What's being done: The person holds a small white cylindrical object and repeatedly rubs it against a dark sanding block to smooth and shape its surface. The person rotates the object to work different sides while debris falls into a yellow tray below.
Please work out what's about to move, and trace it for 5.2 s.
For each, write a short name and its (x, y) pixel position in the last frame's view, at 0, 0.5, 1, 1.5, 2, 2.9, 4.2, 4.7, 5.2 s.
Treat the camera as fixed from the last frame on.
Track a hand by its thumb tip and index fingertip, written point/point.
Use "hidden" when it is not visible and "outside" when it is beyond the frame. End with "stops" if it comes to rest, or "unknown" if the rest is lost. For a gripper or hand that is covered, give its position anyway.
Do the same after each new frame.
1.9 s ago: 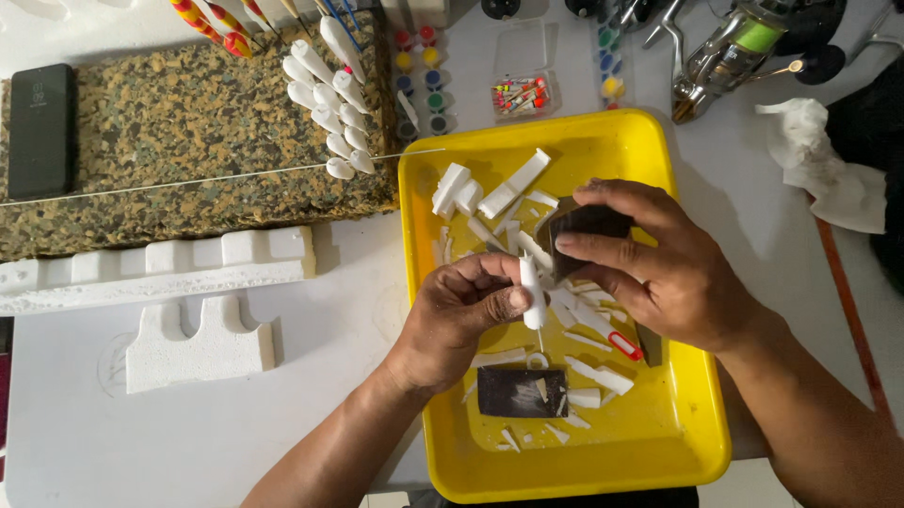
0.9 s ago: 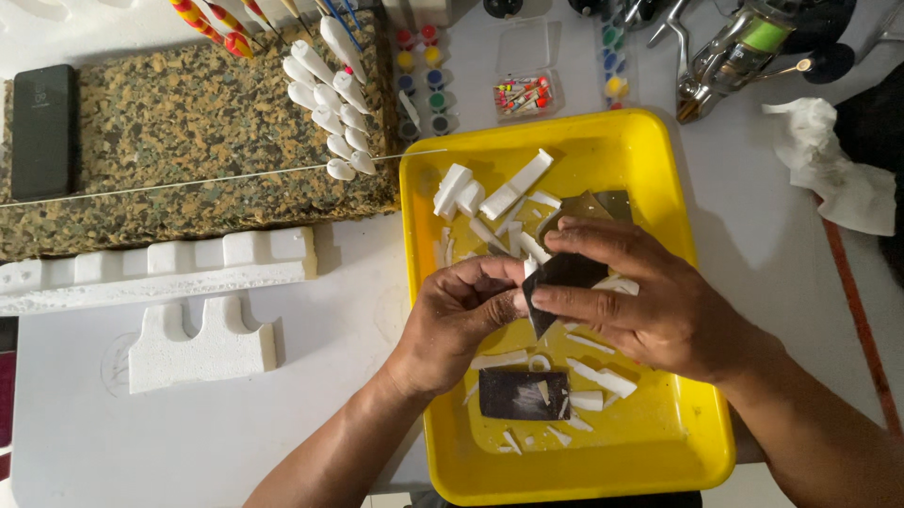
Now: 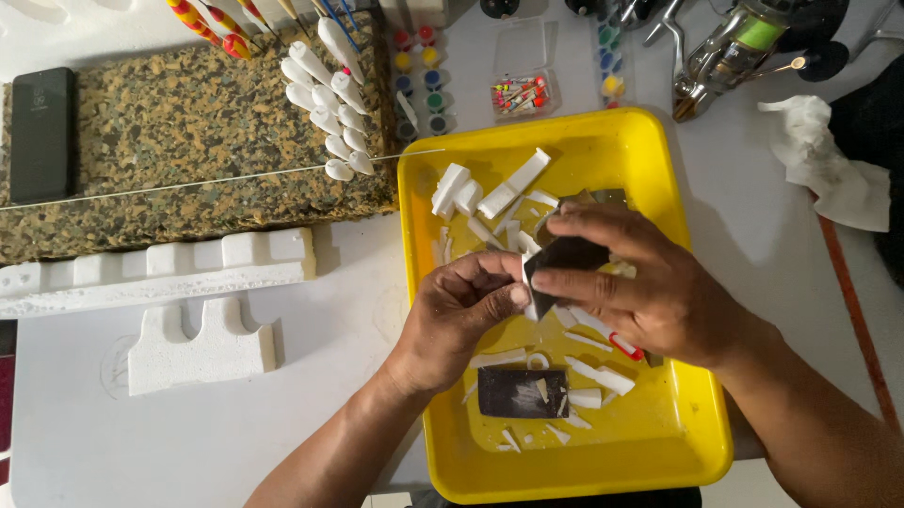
small white foam float body on a stick: (528, 288) (528, 280) (529, 282) (527, 282) (529, 282) (556, 271) (557, 276) (558, 299) (564, 301)
dark sandpaper piece: (564, 268) (568, 255) (587, 233) (581, 240) (584, 241) (659, 259) (637, 268) (619, 272) (622, 278)
left hand: (522, 293)/(530, 279) (518, 285)/(531, 269) (522, 286)/(529, 275) (518, 289)/(528, 278) (518, 287)/(529, 272) (554, 284)/(552, 271) (548, 283)/(548, 263) (565, 320)/(554, 290) (574, 346)/(577, 311)
right hand: (569, 296)/(544, 277) (573, 288)/(548, 268) (591, 253)/(564, 239) (581, 271)/(558, 248) (584, 274)/(564, 249) (699, 320)/(590, 220) (574, 302)/(574, 267) (567, 293)/(558, 290) (586, 294)/(558, 269)

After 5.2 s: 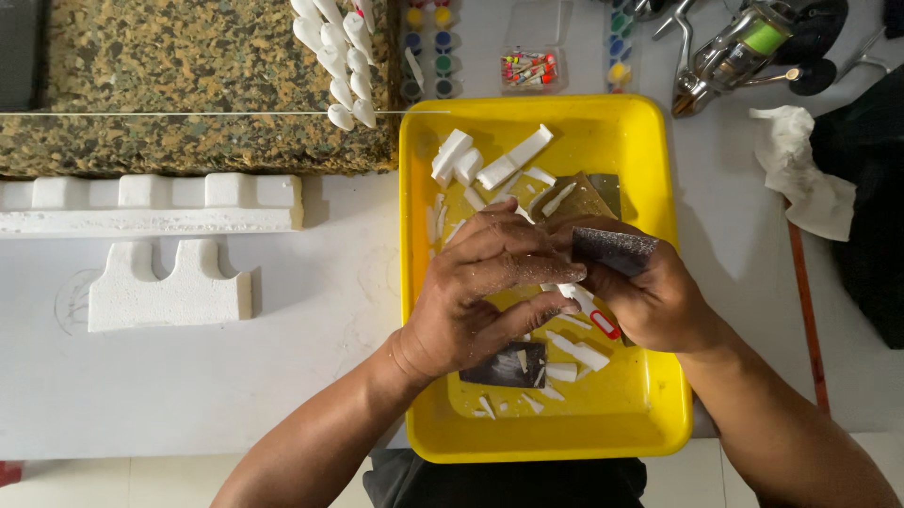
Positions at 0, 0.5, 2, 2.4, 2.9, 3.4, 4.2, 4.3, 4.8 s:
small white foam float body on a stick: (557, 265) (562, 268) (550, 254) (545, 248) (564, 269) (572, 269) (553, 235) (554, 234) (549, 254)
dark sandpaper piece: (613, 250) (621, 240) (696, 337) (658, 356) (707, 307) (680, 299) (577, 260) (577, 259) (615, 211)
left hand: (566, 305)/(573, 271) (559, 294)/(566, 255) (545, 264)/(547, 243) (545, 262)/(542, 239) (553, 277)/(559, 251) (557, 284)/(564, 259) (538, 263)/(550, 226) (539, 264)/(550, 228) (537, 260)/(544, 223)
right hand: (577, 262)/(553, 237) (572, 259)/(557, 235) (597, 308)/(616, 299) (588, 316)/(606, 310) (596, 285)/(642, 271) (590, 293)/(612, 270) (558, 304)/(556, 271) (557, 309)/(559, 269) (586, 249)/(592, 205)

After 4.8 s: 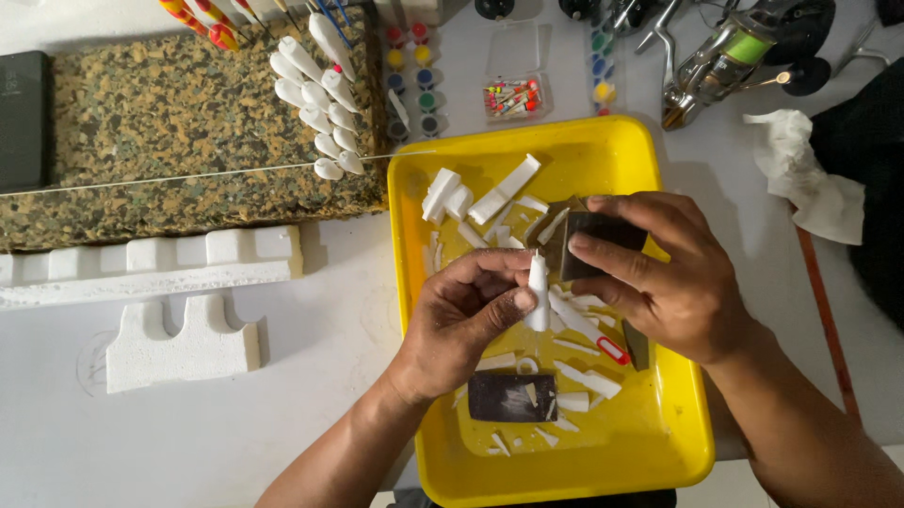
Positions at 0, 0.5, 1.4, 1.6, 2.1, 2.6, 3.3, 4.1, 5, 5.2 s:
small white foam float body on a stick: (538, 294) (529, 284) (530, 284) (530, 278) (528, 288) (532, 266) (532, 288) stops
dark sandpaper piece: (602, 244) (591, 245) (592, 240) (570, 279) (568, 273) (560, 286) (604, 231) (579, 256) (571, 261) (602, 239)
left hand: (527, 301)/(531, 263) (518, 292)/(522, 259) (520, 291)/(525, 260) (522, 294)/(528, 261) (526, 301)/(528, 280) (520, 296)/(529, 271) (520, 290)/(534, 273) (522, 289)/(535, 271) (521, 291)/(531, 270) (520, 287)/(530, 265)
right hand: (578, 283)/(577, 242) (569, 282)/(562, 249) (584, 263)/(565, 245) (557, 313)/(545, 292) (562, 304)/(545, 286) (560, 311)/(533, 299) (595, 252)/(573, 236) (568, 288)/(553, 263) (565, 292)/(549, 276) (586, 270)/(578, 246)

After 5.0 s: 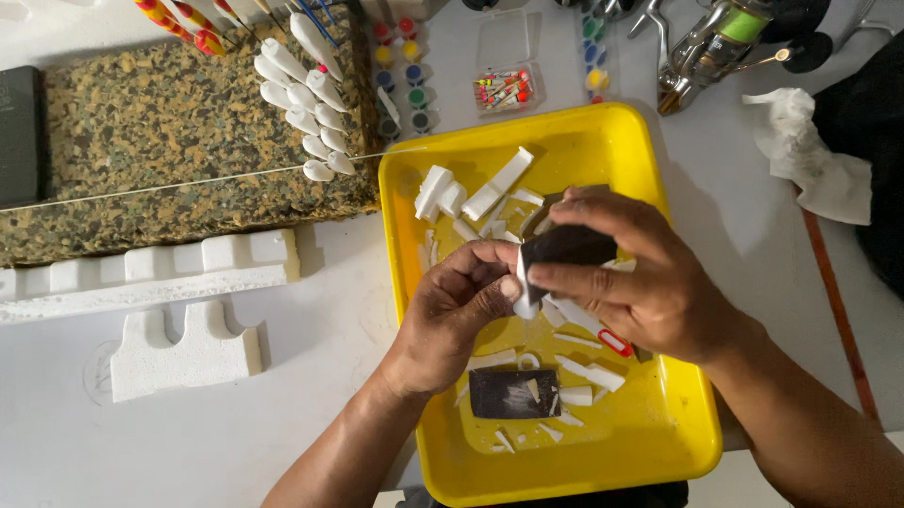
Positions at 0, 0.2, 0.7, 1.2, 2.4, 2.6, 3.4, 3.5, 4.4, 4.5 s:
small white foam float body on a stick: (523, 282) (525, 279) (524, 278) (521, 262) (518, 286) (522, 289) (519, 263) (524, 289) (523, 297) (526, 285)
dark sandpaper piece: (564, 254) (594, 230) (580, 247) (553, 280) (563, 275) (578, 239) (552, 279) (577, 244) (562, 261) (588, 226)
left hand: (513, 286)/(524, 264) (513, 282)/(523, 259) (508, 281)/(519, 256) (513, 293)/(515, 268) (514, 298)/(515, 277) (517, 302)/(515, 282) (513, 300)/(517, 276) (515, 298)/(521, 279) (514, 292)/(526, 271) (516, 291)/(528, 275)
right hand: (560, 285)/(540, 270) (581, 263)/(569, 238) (572, 291)/(558, 267) (555, 306)/(525, 297) (567, 301)/(538, 292) (581, 263)/(551, 254) (558, 307)/(529, 296) (568, 273)/(548, 259) (560, 293)/(539, 273) (580, 256)/(562, 233)

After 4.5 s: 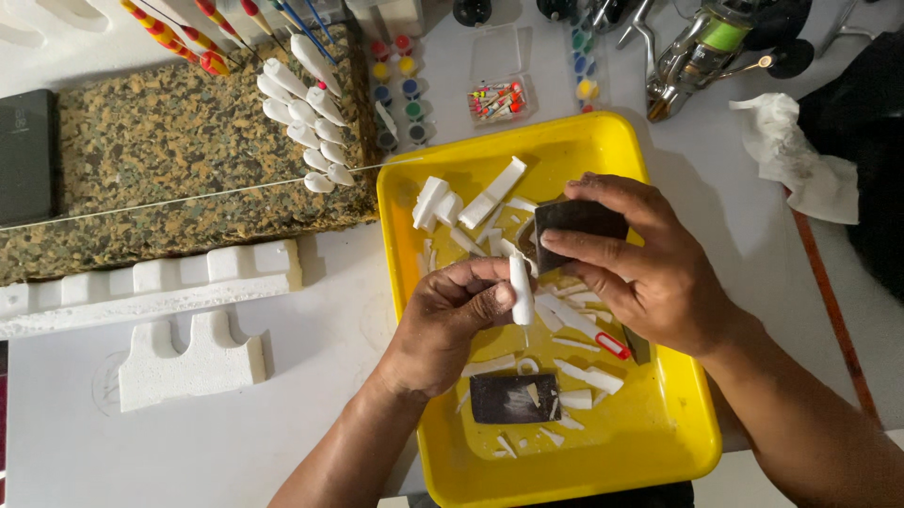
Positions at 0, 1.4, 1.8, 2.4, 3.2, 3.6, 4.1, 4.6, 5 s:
dark sandpaper piece: (578, 230) (549, 302) (556, 299) (558, 276) (578, 224) (553, 261) (559, 253) (582, 223) (558, 277)
left hand: (510, 294)/(521, 280) (521, 321)/(526, 290) (523, 323)/(529, 280) (508, 305)/(509, 262) (510, 304)/(515, 260) (508, 303)/(515, 266) (505, 303)/(508, 260) (512, 307)/(513, 264) (508, 301)/(518, 262)
right hand: (572, 259)/(552, 237) (563, 327)/(535, 322) (562, 329)/(535, 322) (550, 313)/(541, 293) (577, 250)/(557, 228) (557, 292)/(534, 275) (560, 285)/(534, 269) (587, 244)/(557, 225) (555, 322)/(528, 287)

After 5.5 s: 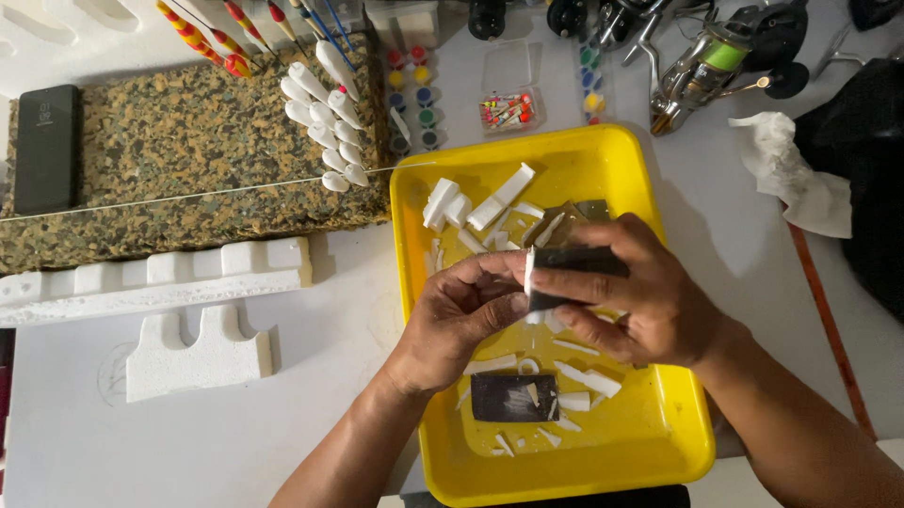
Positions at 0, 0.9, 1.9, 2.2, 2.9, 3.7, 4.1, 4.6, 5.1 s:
small white foam float body on a stick: (530, 285) (528, 270) (535, 262) (537, 274) (538, 297) (538, 290) (537, 285) (538, 292) (538, 295)
dark sandpaper piece: (573, 272) (563, 282) (565, 288) (564, 297) (581, 306) (571, 283) (554, 298) (565, 290) (576, 280)
left hand: (523, 305)/(531, 264) (524, 306)/(531, 272) (520, 302)/(530, 263) (525, 309)/(535, 275) (532, 308)/(535, 290) stops
right hand: (570, 314)/(542, 277) (574, 295)/(535, 285) (571, 311)/(542, 286) (570, 316)/(538, 301) (594, 317)/(591, 289) (582, 294)/(573, 274) (569, 307)/(563, 282) (576, 297)/(572, 278) (584, 289)/(578, 269)

